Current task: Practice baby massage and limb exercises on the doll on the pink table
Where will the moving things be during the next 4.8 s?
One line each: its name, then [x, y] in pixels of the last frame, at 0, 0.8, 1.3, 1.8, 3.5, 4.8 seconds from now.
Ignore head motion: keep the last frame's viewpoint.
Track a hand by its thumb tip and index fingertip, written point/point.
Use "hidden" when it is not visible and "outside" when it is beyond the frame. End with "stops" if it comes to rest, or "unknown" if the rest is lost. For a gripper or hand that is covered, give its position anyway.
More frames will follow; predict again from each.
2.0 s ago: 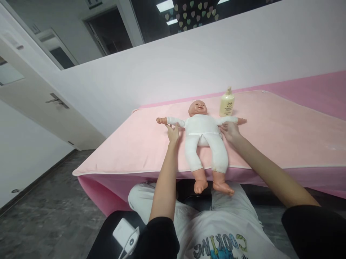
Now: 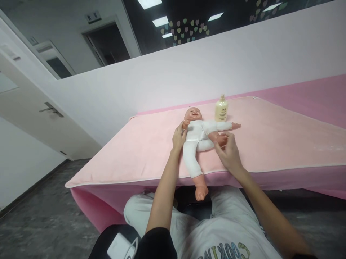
right hand: [216, 143]/[221, 136] [210, 130]/[205, 130] [223, 147]/[218, 146] [218, 171]/[214, 170] [230, 155]/[232, 153] [212, 160]/[208, 157]

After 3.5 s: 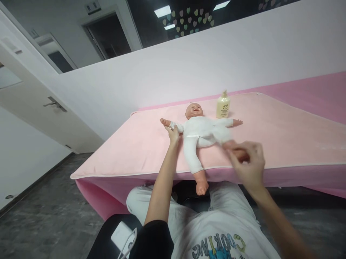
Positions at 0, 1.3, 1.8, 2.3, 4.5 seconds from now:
right hand: [228, 151]/[230, 149] [211, 156]/[207, 153] [211, 133]/[209, 133] [236, 178]/[235, 179] [230, 161]/[232, 161]

